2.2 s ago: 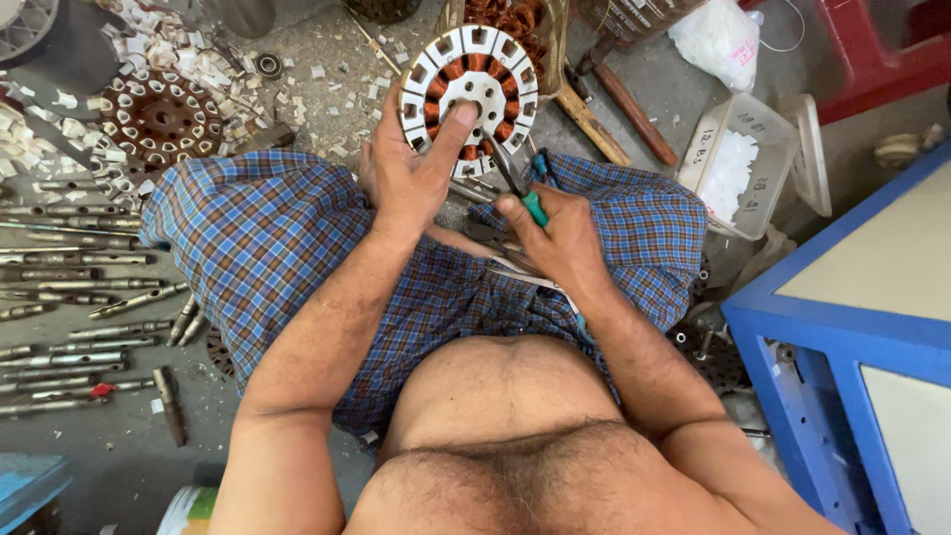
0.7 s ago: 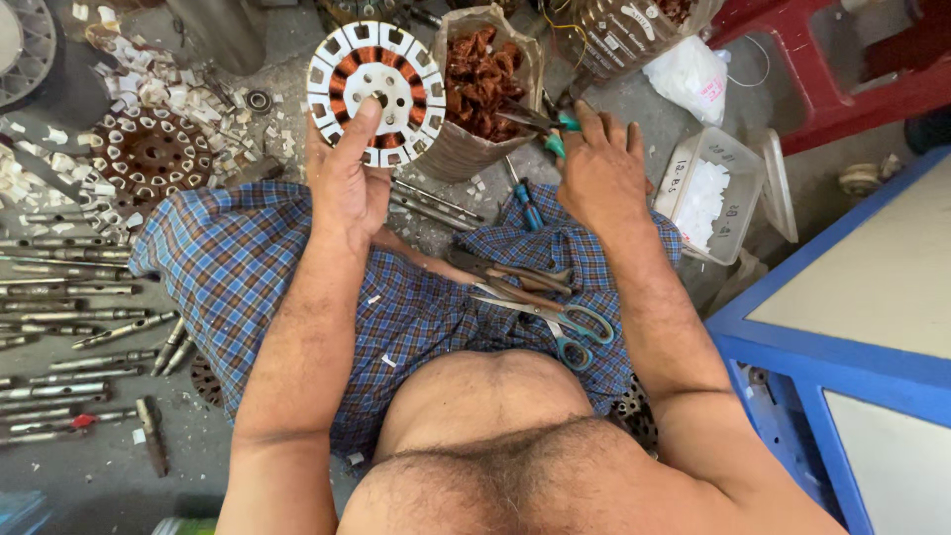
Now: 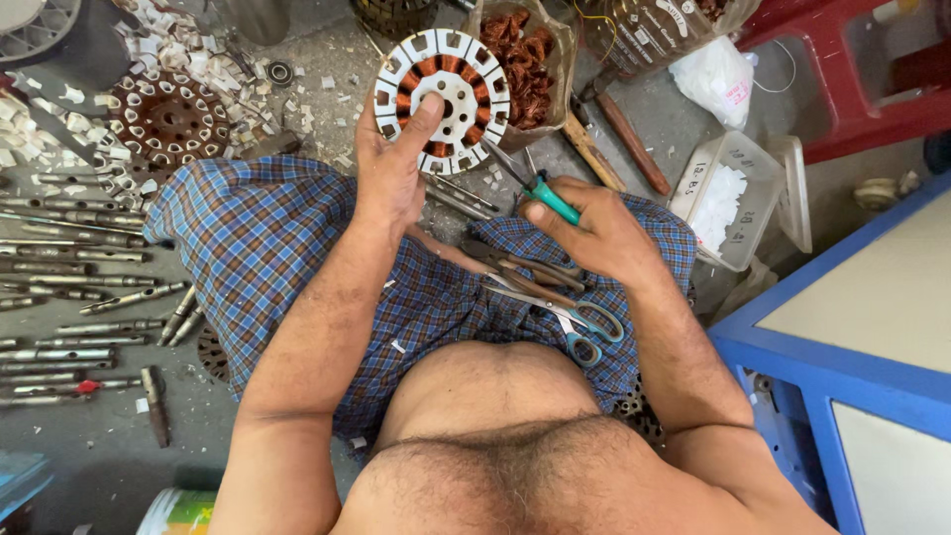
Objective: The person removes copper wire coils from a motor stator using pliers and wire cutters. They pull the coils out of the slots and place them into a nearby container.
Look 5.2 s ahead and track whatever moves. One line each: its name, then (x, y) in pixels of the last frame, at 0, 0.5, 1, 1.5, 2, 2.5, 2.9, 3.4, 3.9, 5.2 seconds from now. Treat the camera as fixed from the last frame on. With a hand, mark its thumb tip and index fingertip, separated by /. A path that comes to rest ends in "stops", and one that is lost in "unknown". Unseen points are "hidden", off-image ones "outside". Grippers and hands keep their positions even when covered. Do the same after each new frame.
white motor stator with copper windings: (441, 101) (481, 140) (476, 157) (470, 151) (403, 91) (420, 104) (434, 113) (440, 117) (462, 134) (434, 104)
green-handled long-nose pliers: (535, 184) (516, 230) (504, 238) (484, 290) (569, 111) (580, 190) (531, 197) (536, 201) (523, 212) (587, 113)
copper wire coil: (473, 135) (499, 182) (489, 195) (461, 249) hidden hidden hidden hidden hidden hidden
copper wire coil: hidden hidden hidden hidden hidden hidden (466, 148) (466, 148) (485, 170) hidden
left hand: (432, 107)/(412, 76) (472, 142)/(459, 99) (476, 157)/(463, 113) (467, 145)/(450, 112) (392, 91)/(363, 75) (419, 103)/(391, 76) (432, 108)/(405, 77) (442, 113)/(408, 78) (468, 132)/(420, 87) (421, 98)/(388, 85)
right hand: (528, 212)/(535, 212) (537, 222)/(534, 271) (516, 238)/(499, 266) (509, 293)/(468, 279) (583, 138)/(592, 119) (569, 212)/(556, 209) (525, 222)/(527, 225) (530, 223)/(532, 224) (525, 216)/(518, 239) (592, 149)/(611, 123)

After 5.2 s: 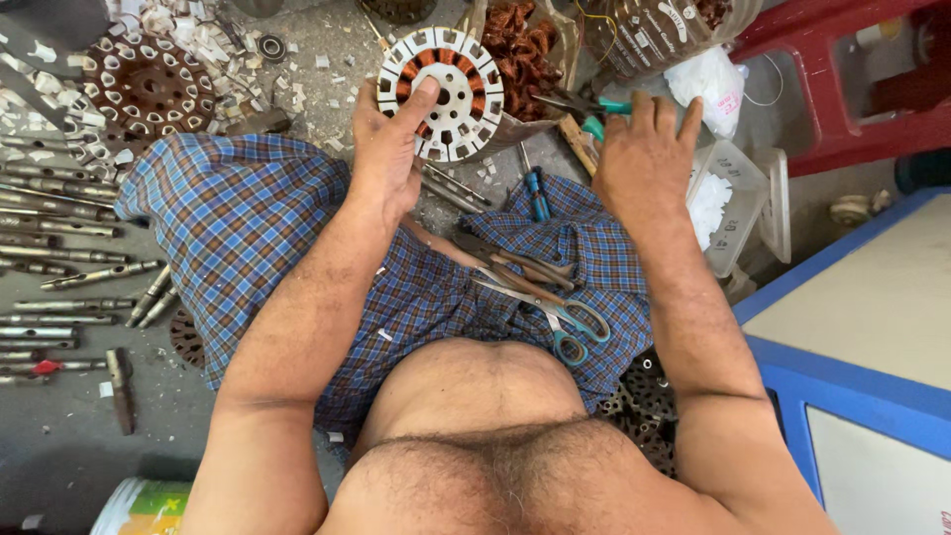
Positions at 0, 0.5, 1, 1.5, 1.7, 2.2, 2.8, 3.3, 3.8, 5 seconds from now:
white motor stator with copper windings: (440, 94) (456, 90) (457, 93) (437, 74) (437, 74) (441, 92) (470, 129) (476, 153) (437, 96) (559, 51)
green-handled long-nose pliers: (590, 113) (563, 121) (522, 112) (568, 52) (585, 98) (557, 161) (540, 200) (515, 240) (584, 211) (619, 106)
copper wire coil: hidden hidden hidden hidden hidden (483, 112) (500, 158) (492, 196) (588, 158) hidden
left hand: (430, 87)/(392, 72) (430, 84)/(438, 74) (428, 85)/(435, 66) (406, 74)/(415, 55) (404, 73)/(407, 50) (419, 85)/(402, 57) (470, 116)/(442, 83) (484, 148)/(466, 116) (435, 87)/(408, 66) (543, 29)/outside
right hand: (594, 149)/(613, 125) (547, 147)/(533, 144) (508, 138)/(494, 126) (557, 82)/(558, 73) (566, 128)/(548, 117) (559, 187)/(563, 173) (550, 196)/(545, 226) (540, 225)/(530, 270) (587, 230)/(564, 244) (559, 129)/(561, 99)

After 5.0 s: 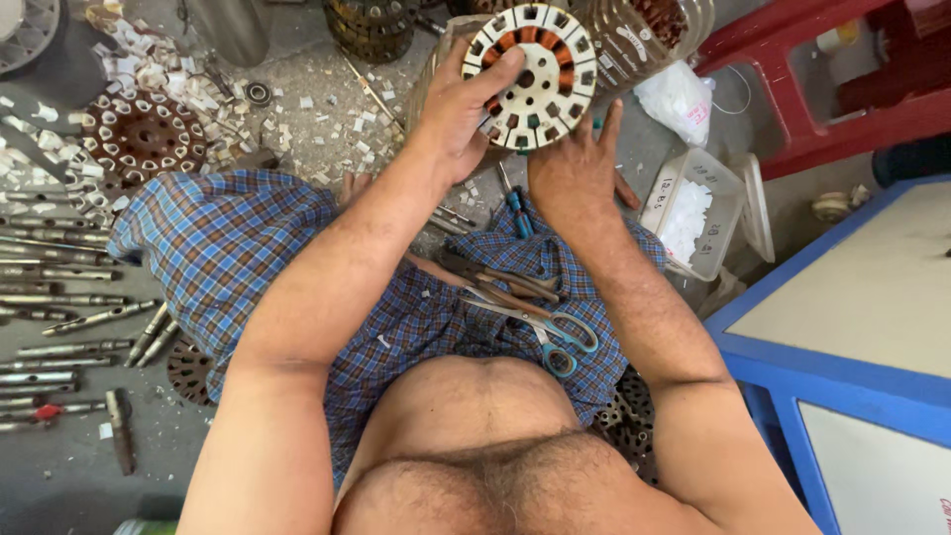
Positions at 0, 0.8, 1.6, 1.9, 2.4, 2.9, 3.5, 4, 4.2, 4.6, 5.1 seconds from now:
white motor stator with copper windings: (529, 77) (511, 90) (503, 81) (476, 56) (460, 71) (470, 79) (472, 90) (483, 127) (476, 100) (410, 59) (420, 54)
green-handled long-nose pliers: (591, 125) (583, 121) (594, 101) (570, 65) (576, 159) (566, 167) (530, 192) (511, 257) (506, 239) (569, 175) (592, 112)
copper wire coil: hidden hidden hidden hidden (499, 111) (499, 111) (496, 135) (497, 186) (490, 168) (563, 110) hidden
left hand: (511, 58)/(496, 30) (494, 65)/(496, 35) (491, 52)/(476, 23) (465, 64)/(436, 14) (452, 49)/(437, 25) (470, 58)/(446, 31) (489, 72)/(465, 39) (494, 115)/(484, 60) (481, 98)/(465, 52) (419, 30)/outside (417, 27)/(394, 5)
right hand: (536, 149)/(537, 121) (562, 133)/(552, 118) (575, 125)/(569, 117) (557, 94)/(564, 101) (567, 178)/(570, 166) (555, 188)/(569, 180) (540, 185)/(526, 217) (529, 229)/(516, 280) (525, 238)/(501, 264) (556, 198)/(552, 212) (599, 152)/(600, 123)

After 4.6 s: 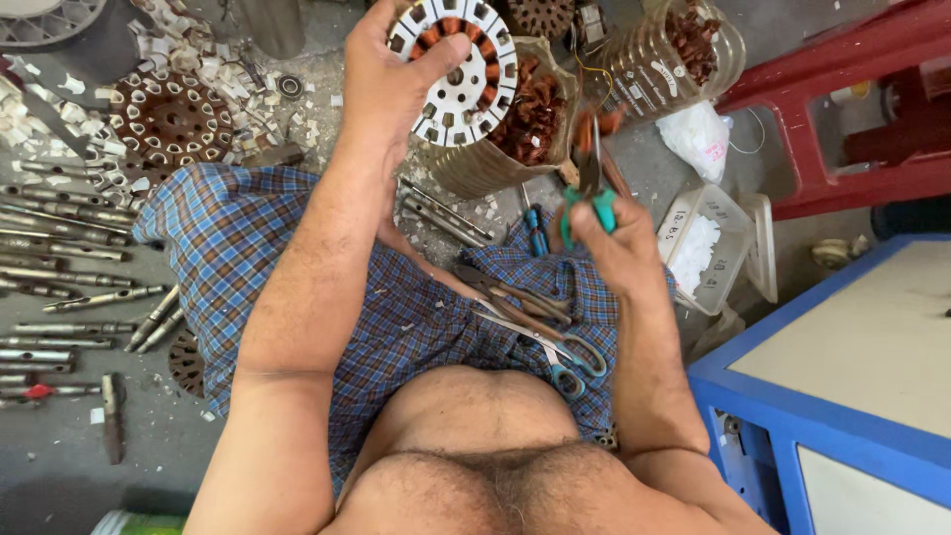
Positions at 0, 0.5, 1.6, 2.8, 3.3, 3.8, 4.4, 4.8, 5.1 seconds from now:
white motor stator with copper windings: (452, 70) (460, 66) (487, 85) (522, 84) (527, 91) (539, 88) (535, 65) (482, 39) (493, 49)
green-handled long-nose pliers: (591, 192) (614, 135) (565, 178) (584, 108) (591, 105) (594, 91) (600, 83) (605, 91) (628, 101)
left hand: (464, 43)/outside (463, 40)/(440, 19) (480, 49)/(491, 45) (519, 78)/(509, 46) (539, 103)/(500, 18) (550, 123)/(552, 70) (505, 79)/(511, 22) (455, 42)/(464, 1) (490, 80)/outside
right hand: (578, 213)/(571, 227) (618, 174)/(620, 147) (554, 207)/(546, 189) (549, 126)/(548, 108) (560, 129)/(556, 111) (571, 105)/(556, 99) (569, 107)/(563, 109) (577, 112)/(581, 120) (605, 122)/(590, 114)

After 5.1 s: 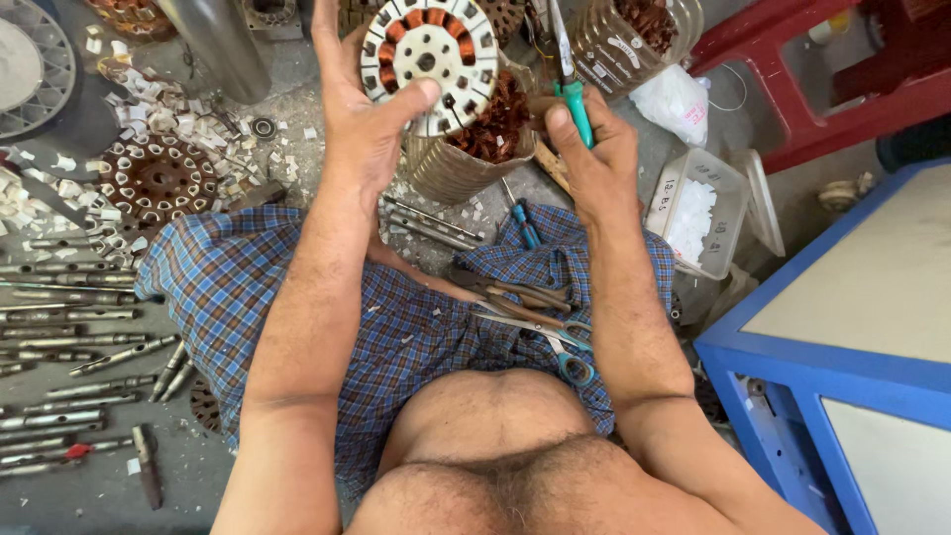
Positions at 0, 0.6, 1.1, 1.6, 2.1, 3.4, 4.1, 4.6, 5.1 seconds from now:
white motor stator with copper windings: (428, 62) (440, 73) (416, 77) (457, 95) (462, 114) (416, 86) (439, 85) (440, 89) (442, 97)
green-handled long-nose pliers: (569, 86) (532, 84) (535, 170) (545, 171) (531, 191) (559, 136) (562, 114) (521, 88) (523, 86)
copper wire coil: hidden hidden (457, 103) (491, 129) (491, 150) hidden hidden hidden hidden
left hand: (429, 93)/outside (417, 74)/(417, 34) (394, 66)/(368, 27) (446, 89)/(426, 48) (467, 106)/(451, 67) (402, 79)/(380, 53) (436, 82)/(424, 56) (447, 86)/(413, 54) (446, 90)/(408, 53)
right hand: (550, 112)/(538, 106) (502, 105)/(495, 103) (528, 198)/(522, 186) (532, 191)/(546, 170) (528, 203)/(529, 219) (578, 169)/(570, 141) (540, 137)/(535, 127) (482, 120)/(498, 107) (493, 110)/(519, 108)

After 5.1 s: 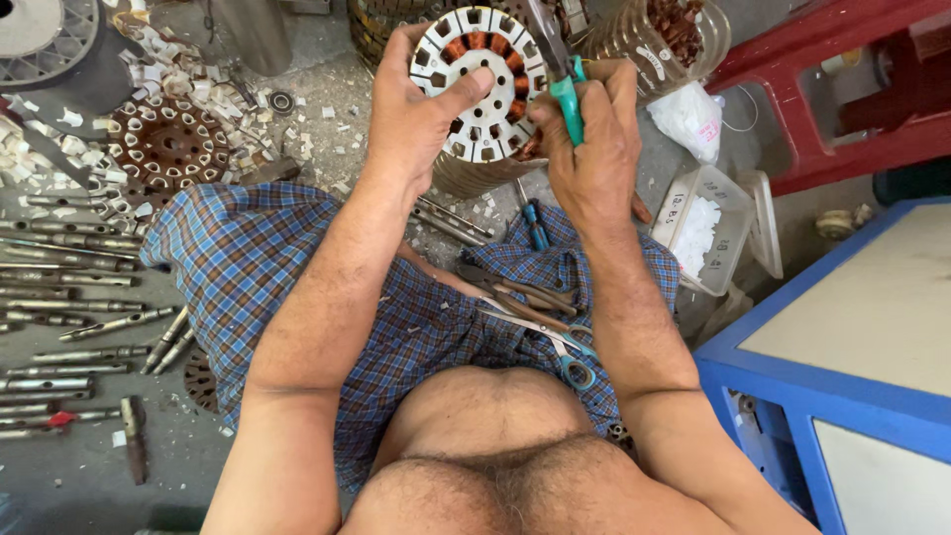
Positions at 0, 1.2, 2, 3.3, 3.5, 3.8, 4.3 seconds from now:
white motor stator with copper windings: (478, 85) (461, 75) (391, 21) (443, 50) (449, 53) (468, 64) (486, 100)
green-handled long-nose pliers: (563, 83) (686, 79) (498, 60) (548, 158) (542, 156) (527, 171) (505, 238)
copper wire coil: hidden hidden hidden (474, 97) (474, 97) (487, 115) (493, 167)
left hand: (485, 78)/(449, 35) (462, 68)/(435, 20) (379, 15)/outside (451, 46)/(413, 5) (457, 50)/(418, 5) (484, 71)/(451, 26) (485, 108)/(478, 39)
right hand: (530, 104)/(556, 106) (626, 94)/(638, 105) (487, 99)/(506, 78) (545, 183)/(543, 185) (540, 181)/(541, 185) (525, 173)/(518, 192) (531, 213)/(514, 265)

